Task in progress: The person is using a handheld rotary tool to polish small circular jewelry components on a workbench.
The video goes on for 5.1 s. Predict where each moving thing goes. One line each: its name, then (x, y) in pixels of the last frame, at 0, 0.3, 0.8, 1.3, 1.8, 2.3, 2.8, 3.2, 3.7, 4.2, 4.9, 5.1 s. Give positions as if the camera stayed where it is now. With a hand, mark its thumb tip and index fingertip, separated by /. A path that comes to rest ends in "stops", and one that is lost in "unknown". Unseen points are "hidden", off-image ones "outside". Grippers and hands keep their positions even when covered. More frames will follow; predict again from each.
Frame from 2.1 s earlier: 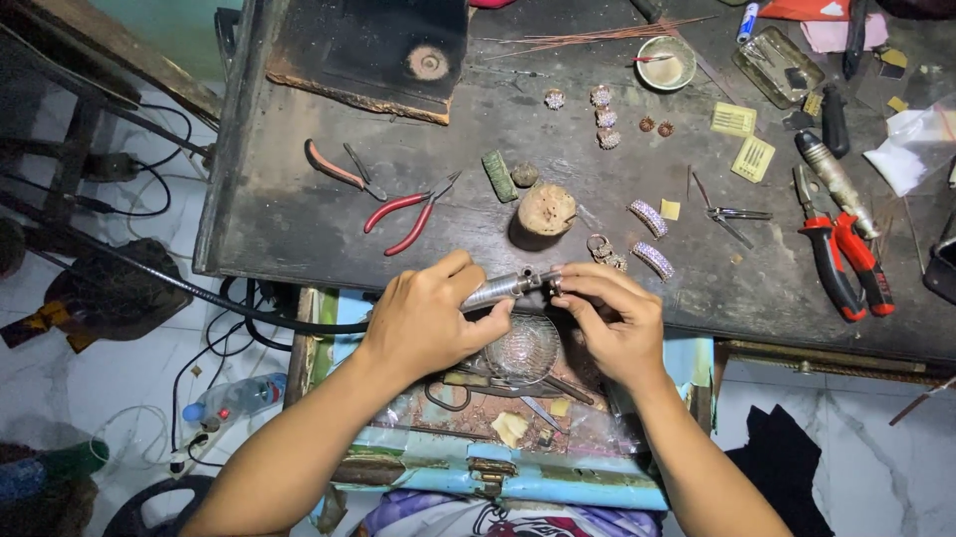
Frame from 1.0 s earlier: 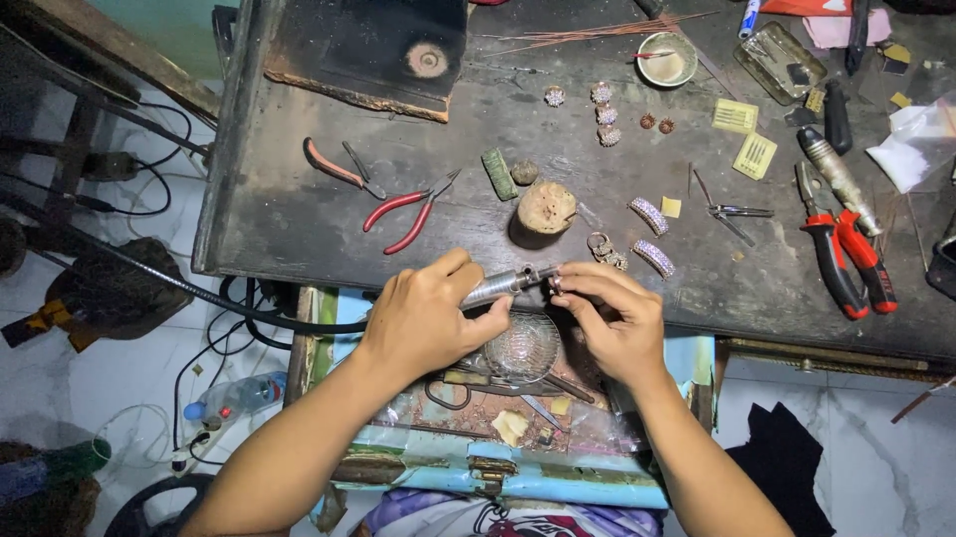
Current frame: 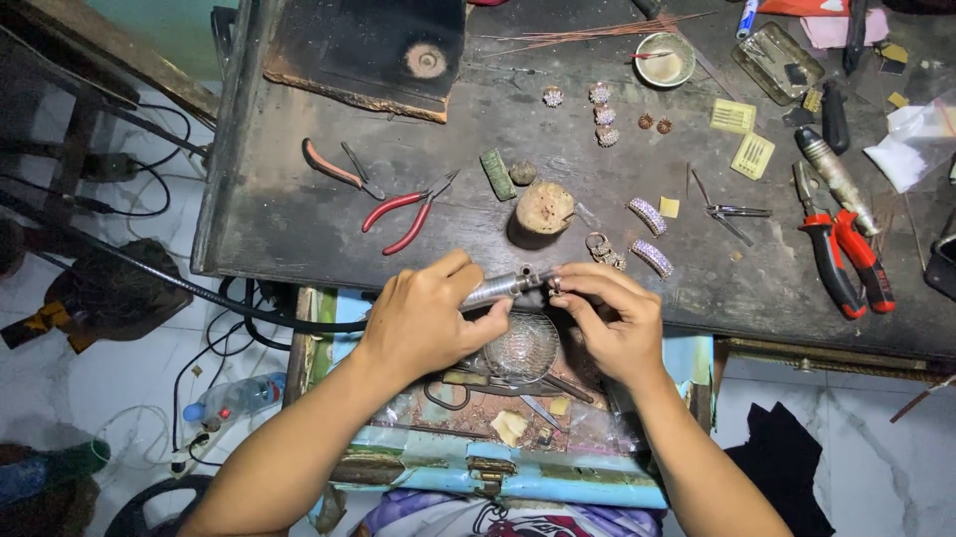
silver rotary tool handpiece: (485, 291) (486, 291) (488, 297) (480, 271) (491, 285) stops
metal ring with ornate head: (556, 283) (555, 283) (559, 283) (571, 267) stops
left hand: (503, 303)/(470, 298) (504, 303)/(469, 298) (508, 310)/(474, 302) (498, 284)/(472, 276) (509, 297)/(484, 291) stops
right hand: (553, 289)/(557, 287) (553, 290)/(556, 286) (555, 289)/(559, 285) (591, 277)/(603, 255) (590, 277)/(601, 256) (577, 276)/(589, 272) stops

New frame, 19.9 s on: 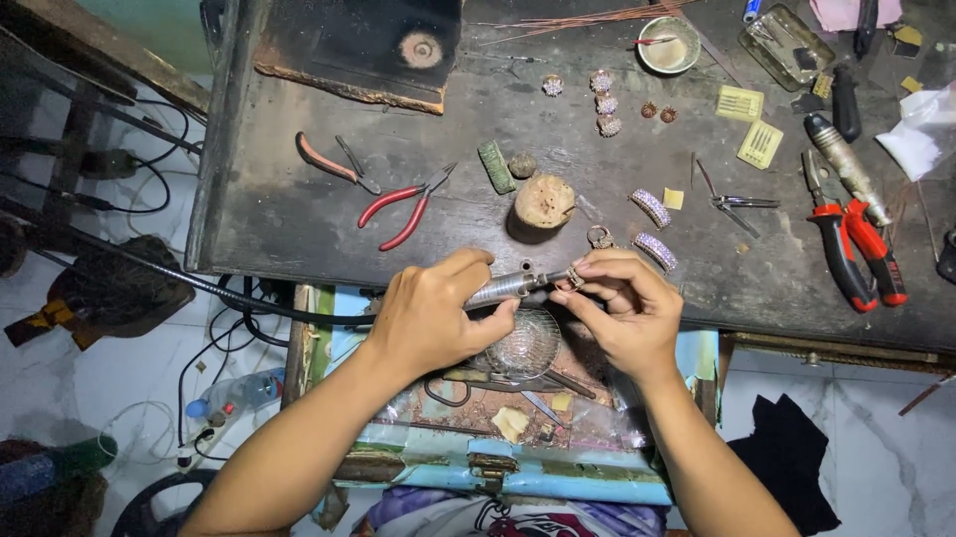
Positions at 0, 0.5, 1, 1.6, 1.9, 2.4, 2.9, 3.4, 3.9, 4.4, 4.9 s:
right hand: (565, 290)/(585, 269) (566, 291)/(585, 268) (570, 289)/(585, 262) (570, 285)/(577, 260) (568, 285)/(578, 259) (568, 288)/(581, 263) (567, 290)/(583, 266) (567, 291)/(585, 270) (569, 292)/(587, 265) (568, 291)/(586, 263) (579, 276)/(590, 240)

